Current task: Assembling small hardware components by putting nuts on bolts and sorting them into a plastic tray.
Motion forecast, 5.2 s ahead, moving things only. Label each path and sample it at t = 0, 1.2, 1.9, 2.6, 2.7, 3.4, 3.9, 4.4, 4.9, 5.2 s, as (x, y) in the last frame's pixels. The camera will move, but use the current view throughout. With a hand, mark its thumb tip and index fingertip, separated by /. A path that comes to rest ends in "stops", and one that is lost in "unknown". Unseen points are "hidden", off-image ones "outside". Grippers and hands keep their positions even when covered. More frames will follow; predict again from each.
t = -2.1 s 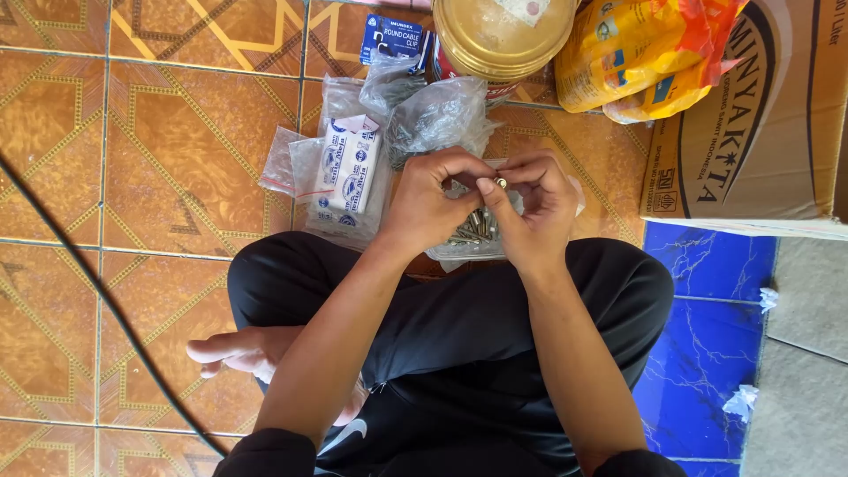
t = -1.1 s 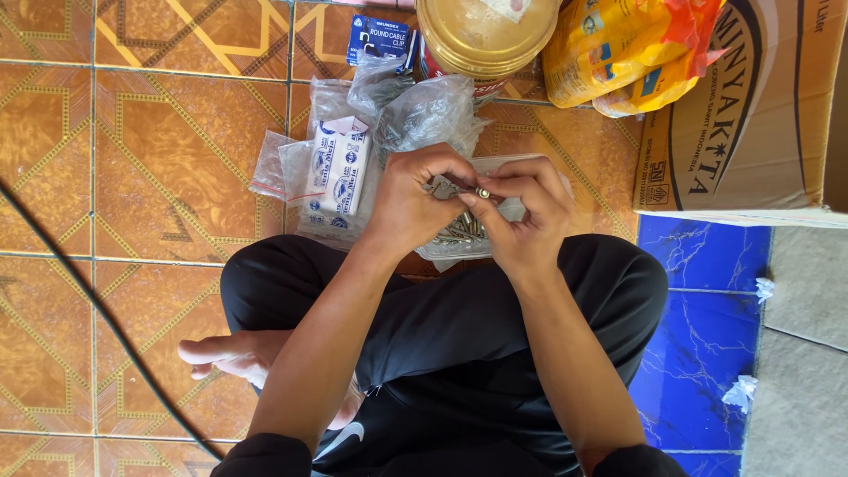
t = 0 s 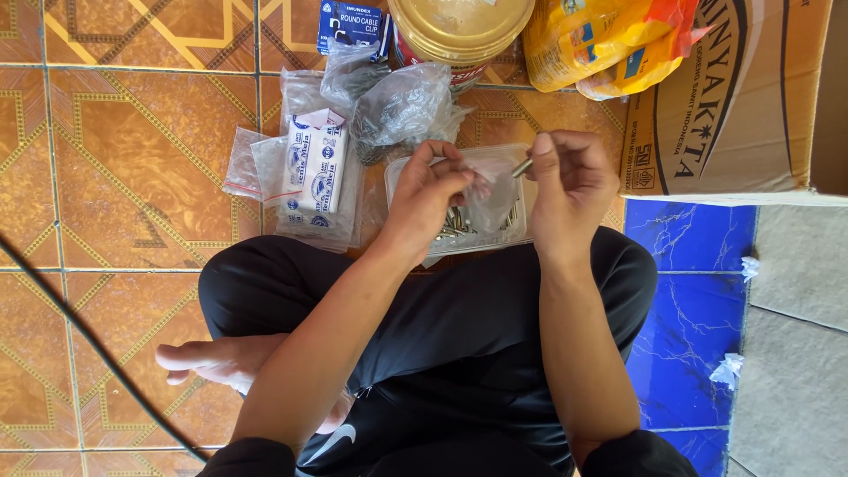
small clear plastic bag: (493, 186) (479, 184) (481, 168) (498, 210) (503, 209) (487, 159) (487, 161) (487, 162) (488, 165) (490, 192)
metal anchor bolt with sleeve: (523, 167) (486, 196) hidden hidden hidden hidden hidden hidden hidden hidden
thin metal bolt: hidden hidden hidden hidden hidden hidden hidden hidden (462, 239) (502, 269)
left hand: (469, 175)/(463, 157) (429, 146)/(438, 129) (404, 167)/(439, 154) (471, 252)/(483, 157) (466, 233)/(488, 167) (449, 169)/(465, 159) (458, 167)/(470, 158) (459, 168)/(471, 163) (462, 174)/(472, 168) (465, 228)/(467, 200)
right hand: (542, 136)/(540, 141) (509, 151)/(511, 143) (547, 142)/(557, 140) (523, 206)/(523, 200) (514, 207)/(516, 208) (477, 230)/(486, 217) (480, 230)/(490, 223) (485, 232)/(493, 221) (472, 250)/(481, 239) (517, 285)/(515, 275)

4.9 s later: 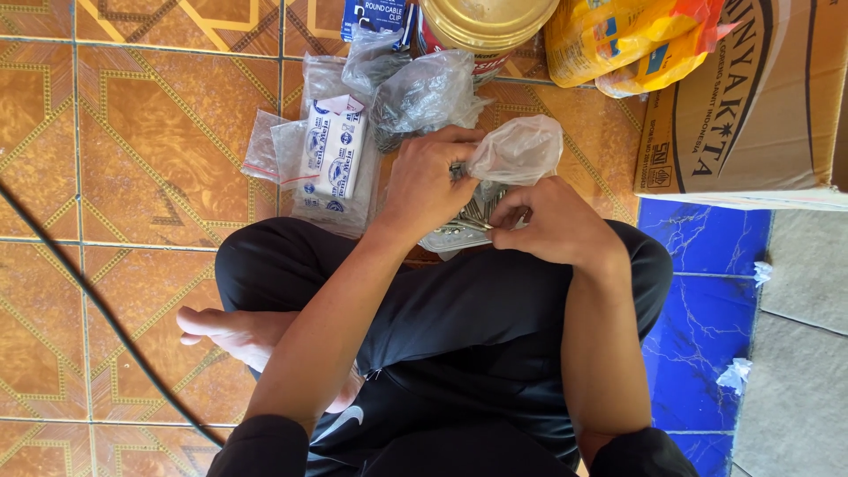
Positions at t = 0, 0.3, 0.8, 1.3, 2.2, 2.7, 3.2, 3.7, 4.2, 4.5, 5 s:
small clear plastic bag: (517, 150) (515, 178) (512, 205) stops
thin metal bolt: (477, 229) (520, 258) (558, 159) (506, 170) (543, 148) (541, 144) (538, 143) (510, 164) (505, 160) (508, 157) (516, 144)
left hand: (482, 164)/(492, 158) (481, 218)/(485, 190) (526, 228)/(525, 154) (503, 171)/(504, 160) (455, 209)/(454, 182) (452, 203)/(462, 169) (472, 195)/(477, 170) (477, 154)/(458, 116) (472, 143)/(454, 109) (472, 136)/(456, 100) (469, 166)/(477, 146)
right hand: (487, 240)/(496, 230) (535, 275)/(533, 265) (546, 176)/(556, 172) (501, 172)/(513, 171) (529, 158)/(539, 156) (526, 159)/(538, 154) (524, 152)/(535, 149) (501, 164)/(520, 163) (511, 165)/(527, 167) (518, 164)/(533, 164) (529, 149)/(544, 148)

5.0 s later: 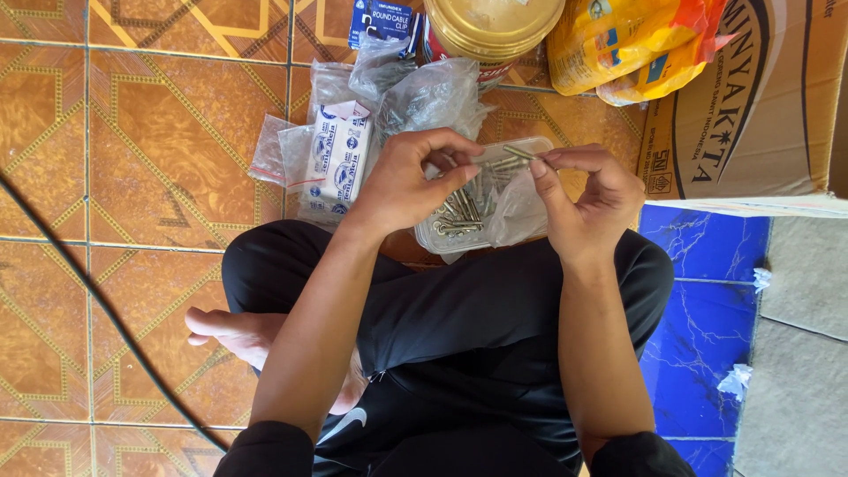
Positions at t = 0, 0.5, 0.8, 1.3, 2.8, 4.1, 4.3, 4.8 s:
thin metal bolt: (519, 154) (519, 150) (517, 150) (511, 152) (509, 154) (520, 151) (508, 156) (503, 176)
metal anchor sleeve: hidden hidden hidden hidden hidden (482, 165) (478, 154) (471, 140)
left hand: (473, 174)/(481, 155) (453, 212)/(457, 211) (451, 192)/(459, 181) (447, 189)/(452, 182) (448, 180)/(452, 177) (476, 178)/(480, 166) (471, 172)/(481, 145) (482, 157)/(471, 125)
right hand: (532, 158)/(547, 158) (534, 154)/(548, 157) (529, 153)/(545, 156) (523, 154)/(537, 155) (522, 154)/(535, 156) (532, 154)/(549, 153) (526, 159)/(540, 160) (497, 188)/(522, 194)

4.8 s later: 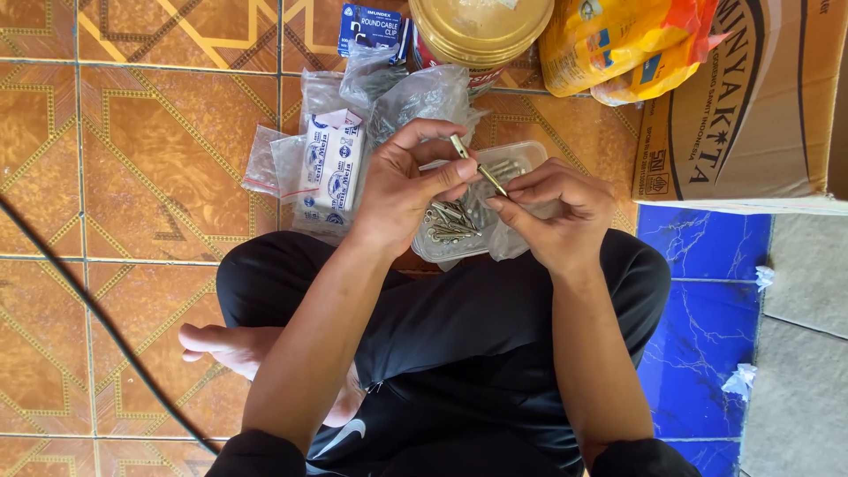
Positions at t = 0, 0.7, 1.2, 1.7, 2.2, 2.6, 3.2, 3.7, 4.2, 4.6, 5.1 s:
metal anchor sleeve: (460, 147) (481, 179) (438, 138) (441, 142) (449, 150) (430, 131) (428, 130) (430, 131) (437, 134) (452, 147) (465, 163)
left hand: (471, 163)/(459, 132) (492, 194)/(491, 172) (454, 161)/(443, 133) (452, 165)/(441, 138) (451, 172)/(444, 144) (434, 151)/(427, 124) (434, 152)/(424, 125) (434, 153)/(426, 127) (436, 155)/(432, 131) (450, 168)/(447, 143) (462, 179)/(465, 157)
right hand: (487, 195)/(512, 199) (470, 199)/(505, 206) (443, 199)/(441, 204) (435, 208)/(435, 205) (476, 162)/(471, 155) (437, 204)/(435, 199) (452, 190)/(452, 182) (452, 199)/(449, 196) (453, 194)/(452, 192) (481, 155)/(485, 160) (480, 156)/(499, 161)

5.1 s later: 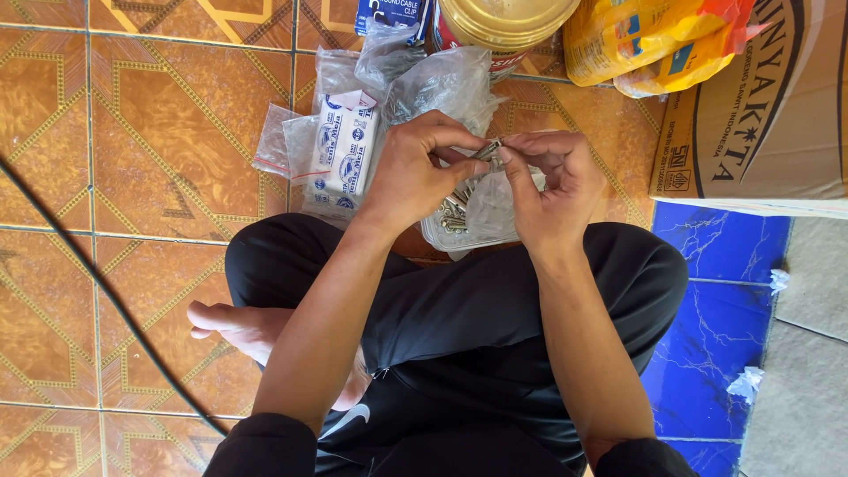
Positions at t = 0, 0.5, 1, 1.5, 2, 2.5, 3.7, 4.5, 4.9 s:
metal anchor sleeve: (486, 151) (483, 144) (449, 105) (453, 110) (455, 120) (494, 152) (508, 145) (513, 151) (511, 135)
left hand: (481, 168)/(486, 145) (476, 159)/(480, 137) (452, 127)/(444, 108) (457, 133)/(448, 114) (460, 139)/(452, 119) (488, 164)/(491, 146) (500, 158)/(498, 145) (510, 160)/(507, 148) (518, 154)/(512, 139)
right hand: (503, 145)/(523, 150) (476, 154)/(523, 120) (448, 209)/(446, 200) (450, 194)/(451, 193) (442, 188)/(441, 181) (486, 160)/(502, 144) (493, 149)/(526, 111) (500, 147)/(515, 133) (503, 136)/(514, 128)

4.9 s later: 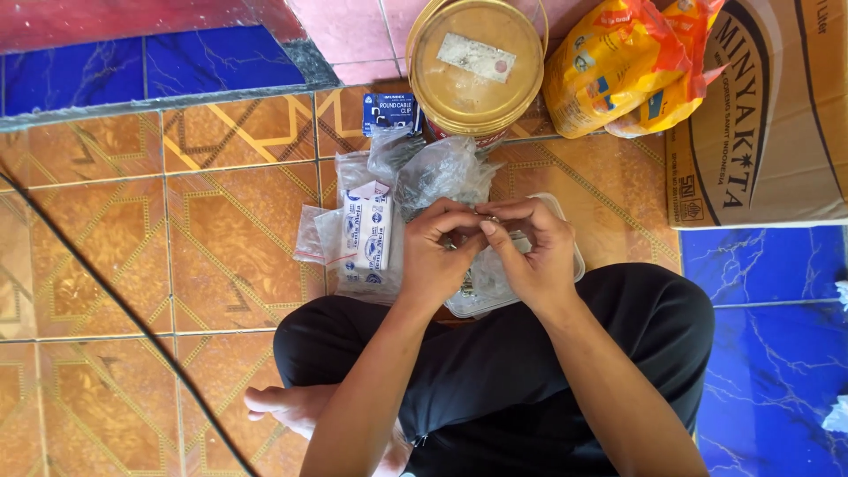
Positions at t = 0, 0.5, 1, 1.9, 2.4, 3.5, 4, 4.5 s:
small clear plastic bag: (490, 276) (490, 276) (490, 276) (490, 276) (491, 272) (480, 235) (473, 242) (482, 277)
metal anchor sleeve: (486, 219) (495, 225) (486, 238) (512, 244) hidden hidden hidden hidden
left hand: (497, 232)/(488, 221) (493, 238)/(494, 232) (490, 246)/(484, 246) (495, 252)/(482, 251) (488, 240)/(483, 237) (464, 215)/(461, 207) (459, 211)/(449, 198) (442, 238)/(455, 243)
right hand: (478, 221)/(486, 214) (482, 231)/(489, 217) (486, 240)/(481, 226) (498, 241)/(497, 232) (501, 256)/(489, 236) (525, 273)/(523, 252) (523, 267)/(525, 255) (487, 254)/(498, 248)

